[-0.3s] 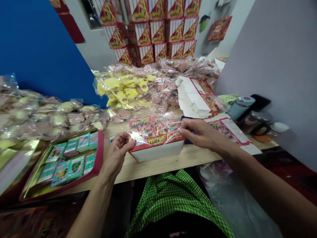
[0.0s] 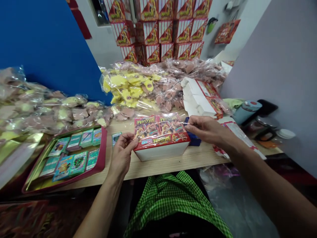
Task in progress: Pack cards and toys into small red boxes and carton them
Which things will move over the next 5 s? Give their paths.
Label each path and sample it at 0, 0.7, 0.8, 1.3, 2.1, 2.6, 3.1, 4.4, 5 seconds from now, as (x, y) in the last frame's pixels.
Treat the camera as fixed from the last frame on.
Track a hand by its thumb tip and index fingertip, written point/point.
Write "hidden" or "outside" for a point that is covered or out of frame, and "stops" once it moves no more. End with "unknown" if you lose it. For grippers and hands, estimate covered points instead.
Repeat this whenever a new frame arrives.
red display carton of small boxes: (161, 136) (161, 136) (161, 136) (161, 136) (161, 136) (159, 136) (156, 135) stops
clear plastic wrapping bag: (161, 129) (160, 128) (160, 128) (159, 124) (158, 125) (157, 125) (154, 125) (156, 128) (156, 133)
left hand: (139, 139)/(132, 136) (139, 138)/(132, 138) (139, 139)/(132, 138) (150, 134)/(144, 126) (137, 110)/(138, 114) unknown
right hand: (184, 127)/(191, 133) (183, 133)/(191, 138) (182, 133)/(191, 138) (174, 127)/(175, 124) (167, 109)/(168, 110) unknown

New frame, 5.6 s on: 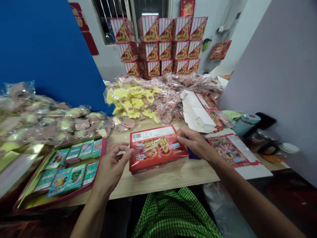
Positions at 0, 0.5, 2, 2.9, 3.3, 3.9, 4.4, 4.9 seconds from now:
clear plastic wrapping bag: (158, 149) (157, 150) (157, 145) (149, 147) (148, 149) (145, 151) (140, 153) (141, 151)
left hand: (134, 150)/(132, 151) (144, 167)/(133, 148) (116, 144)/(120, 153) (119, 154)/(127, 162) (119, 156)/(130, 160) (117, 160)/(126, 169) (113, 169)/(120, 173) (114, 168)/(120, 170)
right hand: (176, 136)/(182, 142) (181, 141)/(185, 145) (133, 143)/(131, 148) (129, 152)/(131, 160) (129, 153)/(130, 162) (128, 160)/(129, 170) (125, 170)/(125, 178) (126, 168)/(125, 179)

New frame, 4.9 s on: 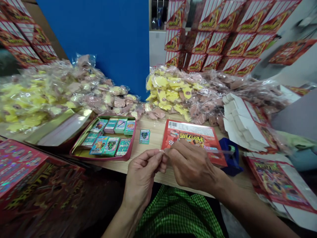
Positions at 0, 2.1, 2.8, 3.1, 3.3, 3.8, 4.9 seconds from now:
left hand: (165, 153)/(165, 156) (178, 142)/(168, 135) (174, 132)/(170, 134) (173, 131)/(171, 133) (173, 131)/(173, 132) (173, 130)/(172, 132) (174, 141)/(174, 129)
right hand: (176, 157)/(170, 166) (304, 223)/(296, 218) (214, 141)/(220, 149) (218, 142)/(221, 150) (226, 145)/(227, 152) (214, 140)/(220, 149) (220, 143)/(211, 136)

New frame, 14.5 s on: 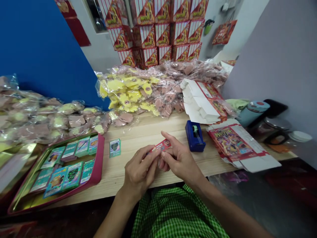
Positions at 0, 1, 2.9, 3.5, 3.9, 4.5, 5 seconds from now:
small red printed box: (161, 149) (152, 164) (149, 156) (149, 156) (149, 156) (150, 164) (146, 164)
pink toy in a clear bag: hidden hidden (173, 136) (173, 136) (173, 136) (170, 135) (164, 143)
bunch of bagged yellow toys: (125, 93) (125, 93) (128, 99) (128, 98) (126, 101) (125, 106) (125, 106)
bunch of bagged pink toys: (167, 97) (167, 97) (166, 102) (165, 102) (163, 103) (164, 108) (164, 108)
left hand: (155, 157)/(161, 149) (137, 141)/(137, 144) (125, 98)/(125, 91) (126, 97)/(128, 89) (130, 114)/(131, 112) (144, 180)/(162, 156) (153, 172)/(145, 152)
right hand: (159, 154)/(159, 133) (168, 136)/(163, 128) (164, 97)/(165, 94) unknown

